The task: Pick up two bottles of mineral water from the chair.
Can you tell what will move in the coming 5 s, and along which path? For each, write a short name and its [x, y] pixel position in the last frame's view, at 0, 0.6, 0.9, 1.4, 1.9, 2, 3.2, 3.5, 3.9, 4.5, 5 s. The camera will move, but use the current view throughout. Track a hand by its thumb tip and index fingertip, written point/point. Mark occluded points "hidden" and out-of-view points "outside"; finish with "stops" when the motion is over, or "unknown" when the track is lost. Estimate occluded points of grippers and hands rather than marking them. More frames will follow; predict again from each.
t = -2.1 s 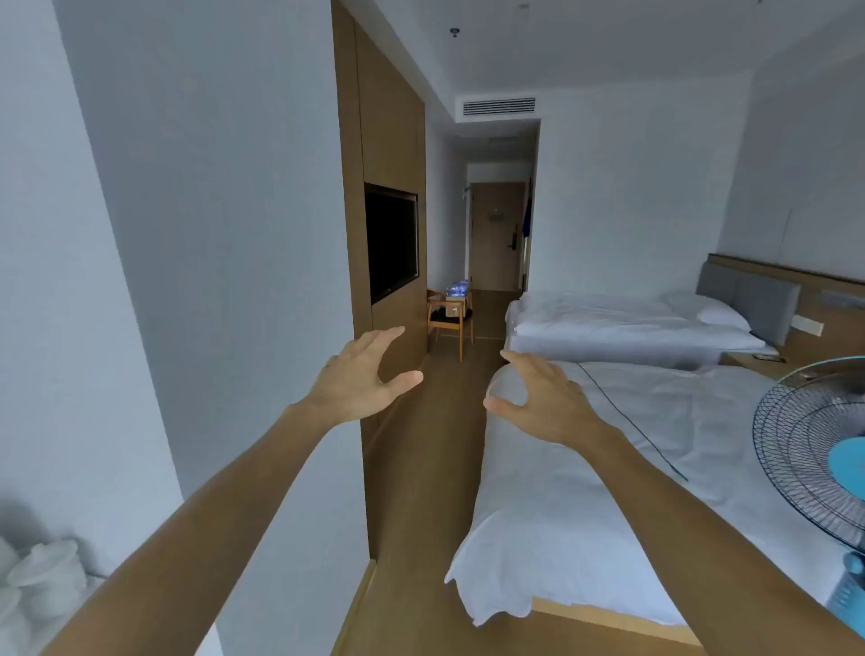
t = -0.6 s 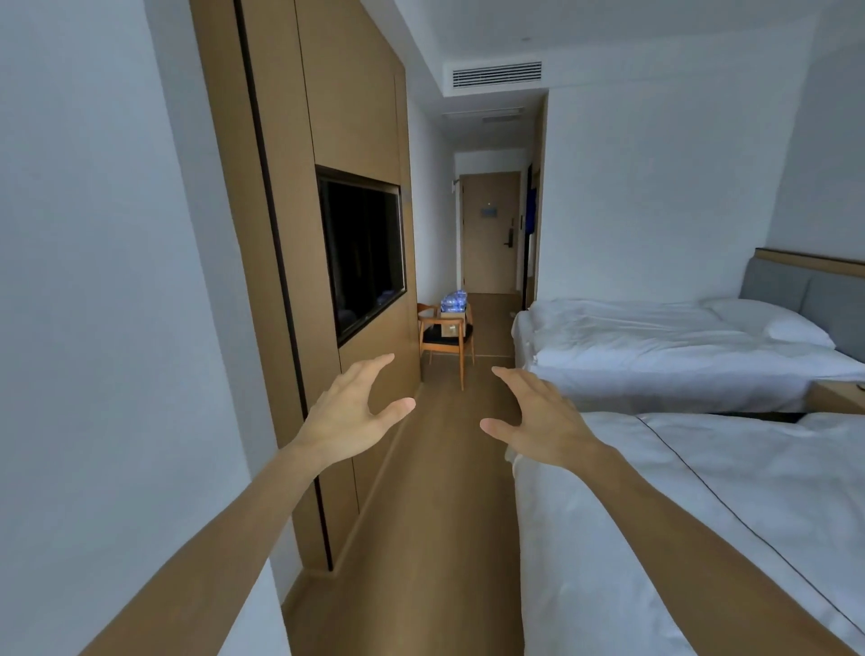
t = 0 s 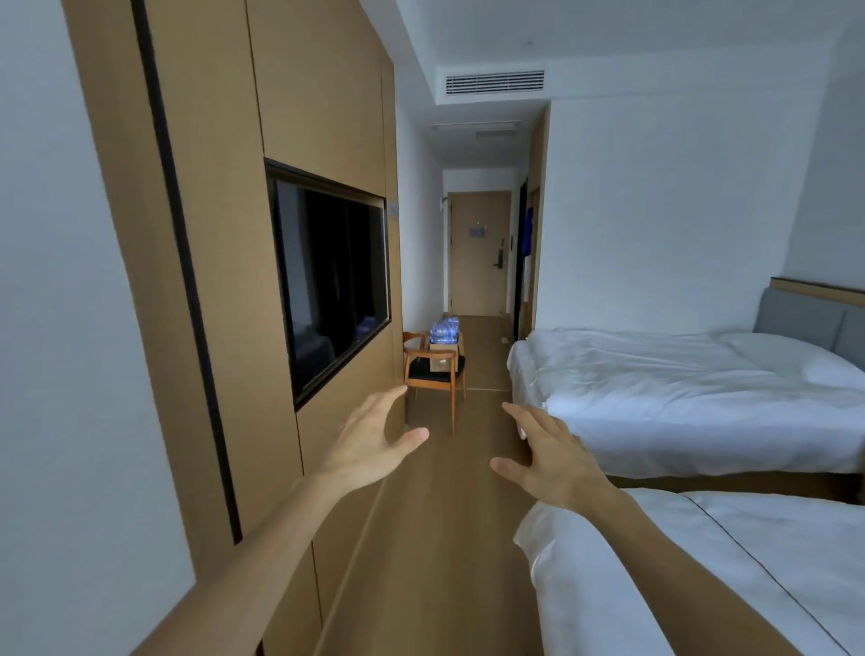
left hand: [429, 426]/[406, 379] [463, 329]/[450, 308] [462, 317]/[451, 300] [455, 300]/[448, 289] [459, 297]/[452, 288] [459, 294]/[452, 285] [456, 295]/[454, 292] [451, 302]/[446, 301] [438, 313]/[436, 314] [435, 320]/[435, 318] [435, 319]/[434, 321]
right hand: [490, 456]/[507, 399] [493, 348]/[501, 320] [488, 335]/[494, 312] [477, 316]/[483, 299] [475, 305]/[477, 291] [475, 301]/[477, 288] [470, 298]/[470, 294] [465, 301]/[463, 298] [452, 308]/[448, 307] [439, 316]/[438, 318] [436, 323]/[438, 326]

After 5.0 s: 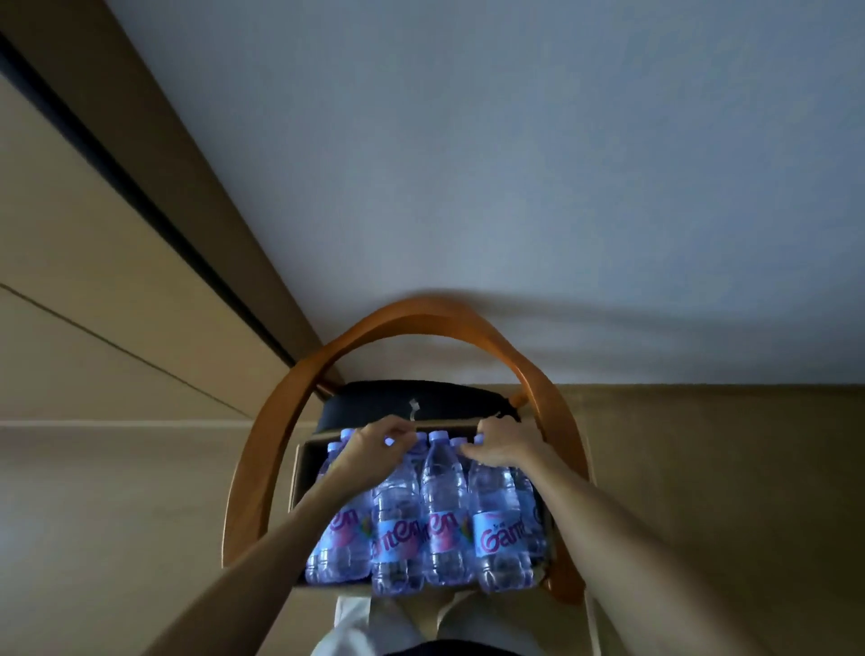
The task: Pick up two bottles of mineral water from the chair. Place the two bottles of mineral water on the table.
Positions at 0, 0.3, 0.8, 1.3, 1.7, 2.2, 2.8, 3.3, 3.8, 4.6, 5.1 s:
water bottle with blue label: [497, 518] [503, 539] [524, 531] [540, 509] [530, 475] [288, 415] hidden hidden hidden hidden hidden
water bottle with blue label: [445, 511] [445, 511] [446, 516] [447, 526] [438, 488] outside hidden hidden hidden hidden hidden
left hand: [412, 435]/[416, 433] [427, 432]/[429, 431] [470, 436]/[440, 438] [460, 449]/[447, 455] [435, 412]/[423, 419] outside unknown
right hand: [454, 443]/[483, 451] [481, 465]/[496, 459] [522, 451]/[539, 455] [547, 433]/[564, 439] [528, 403]/[550, 400] [277, 288]/[307, 295] unknown

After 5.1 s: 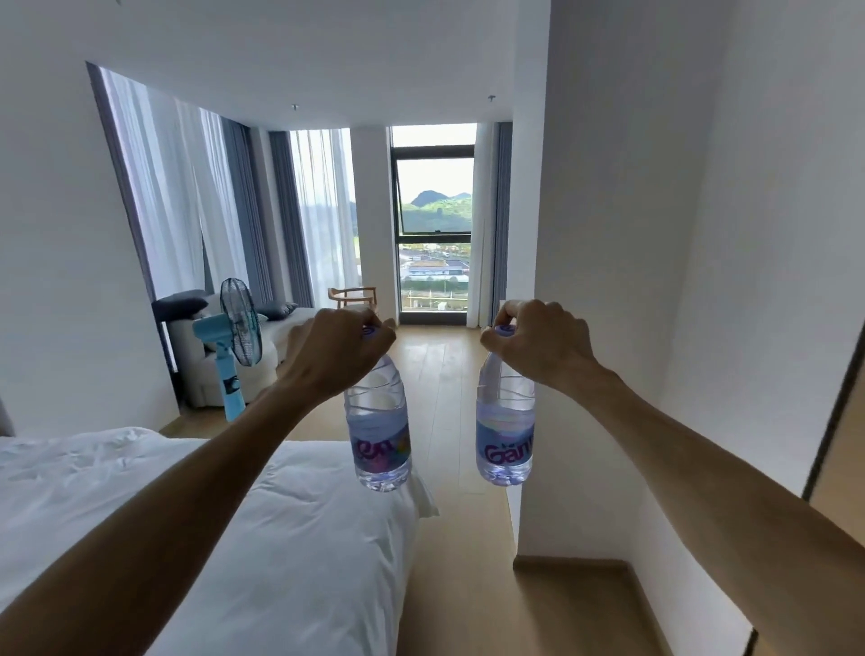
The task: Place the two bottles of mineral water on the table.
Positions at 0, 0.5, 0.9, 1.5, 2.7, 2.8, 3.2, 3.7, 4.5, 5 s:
water bottle with blue label: [506, 413] [476, 338] [462, 312] [448, 284] [457, 268] [460, 267] [479, 271] [502, 265] [535, 274] [541, 276]
water bottle with blue label: [377, 417] [403, 341] [410, 311] [411, 285] [431, 265] [435, 263] [456, 267] [485, 262] [529, 275] [541, 280]
left hand: [393, 320]/[379, 333] [412, 271]/[404, 281] [419, 258]/[413, 265] [421, 243]/[415, 251] [435, 239]/[433, 243] [440, 238]/[437, 243] [459, 246]/[456, 250] [490, 247]/[487, 251] [535, 267]/[534, 269] [548, 278]/[547, 280]
right hand: [485, 329]/[499, 331] [460, 280]/[468, 283] [451, 265]/[457, 268] [442, 247]/[447, 249] [452, 245]/[456, 247] [456, 244]/[460, 247] [475, 252]/[478, 254] [503, 253]/[505, 255] [542, 270]/[543, 273] [549, 279]/[550, 280]

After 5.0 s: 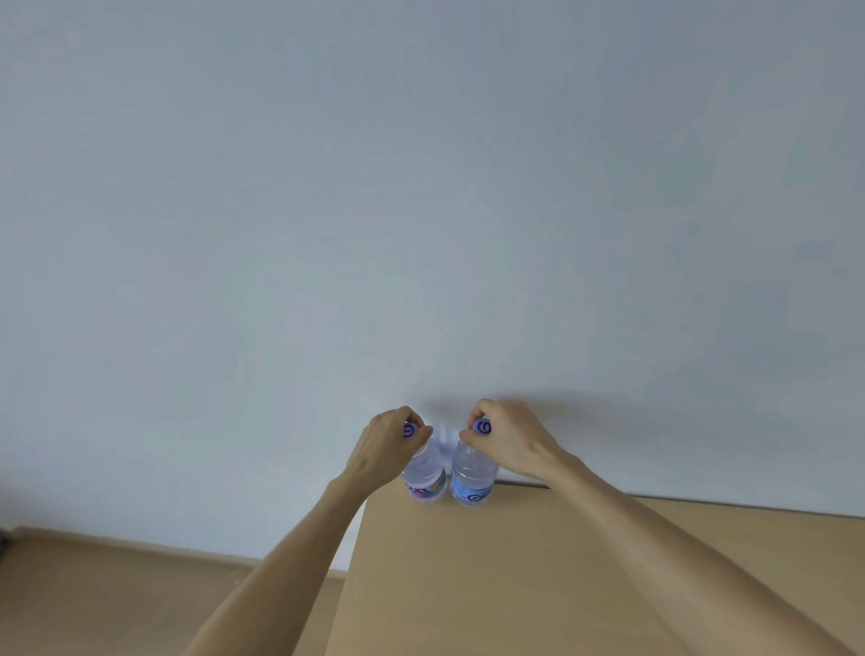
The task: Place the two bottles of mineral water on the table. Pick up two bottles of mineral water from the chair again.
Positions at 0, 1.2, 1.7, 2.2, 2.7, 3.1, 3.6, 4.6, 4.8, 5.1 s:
water bottle with blue label: [474, 468] [462, 462] [563, 577] hidden hidden hidden hidden hidden hidden hidden
water bottle with blue label: [422, 465] [421, 459] [497, 534] hidden hidden hidden hidden hidden hidden hidden
left hand: [424, 425]/[417, 434] [400, 456]/[406, 440] [740, 383]/[777, 373] unknown
right hand: [466, 431]/[475, 431] [480, 487]/[491, 468] outside unknown

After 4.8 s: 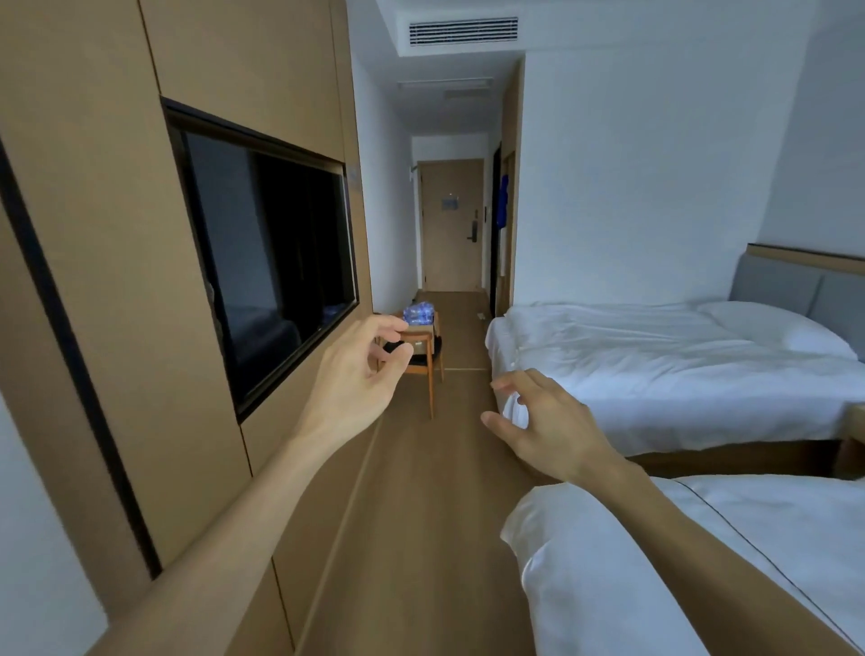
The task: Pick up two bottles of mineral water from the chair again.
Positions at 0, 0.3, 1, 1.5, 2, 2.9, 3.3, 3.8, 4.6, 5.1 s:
left hand: [406, 348]/[408, 327] [427, 296]/[428, 286] [421, 266]/[422, 261] [437, 264]/[437, 261] [439, 254]/[439, 252] [437, 256]/[437, 255] [428, 261]/[428, 261] [407, 283]/[407, 283] [405, 309]/[404, 318] [405, 311]/[408, 312]
right hand: [484, 410]/[491, 382] [478, 335]/[481, 320] [454, 289]/[457, 281] [463, 282]/[466, 277] [460, 268]/[462, 265] [452, 267]/[453, 266] [444, 268]/[444, 268] [424, 282]/[423, 283] [408, 306]/[408, 311] [409, 306]/[412, 304]

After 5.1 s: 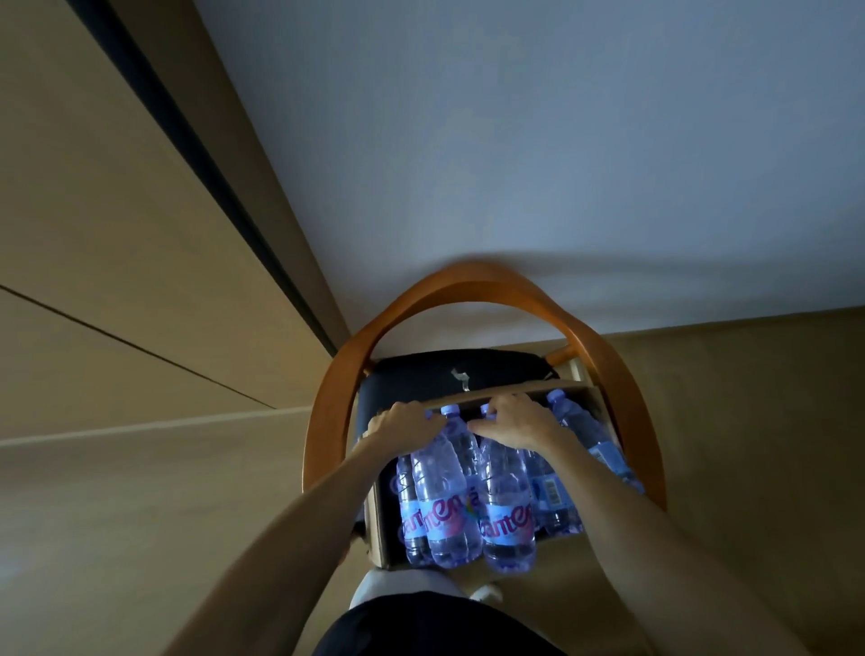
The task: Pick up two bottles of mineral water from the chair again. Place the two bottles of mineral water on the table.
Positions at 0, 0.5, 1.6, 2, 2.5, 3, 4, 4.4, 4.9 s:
water bottle with blue label: [443, 496] [448, 526] hidden hidden hidden hidden hidden hidden hidden
water bottle with blue label: [506, 498] [521, 518] hidden hidden hidden hidden hidden hidden hidden
left hand: [437, 416]/[422, 436] [439, 445]/[430, 454] unknown
right hand: [475, 425]/[497, 437] [515, 452]/[528, 457] unknown

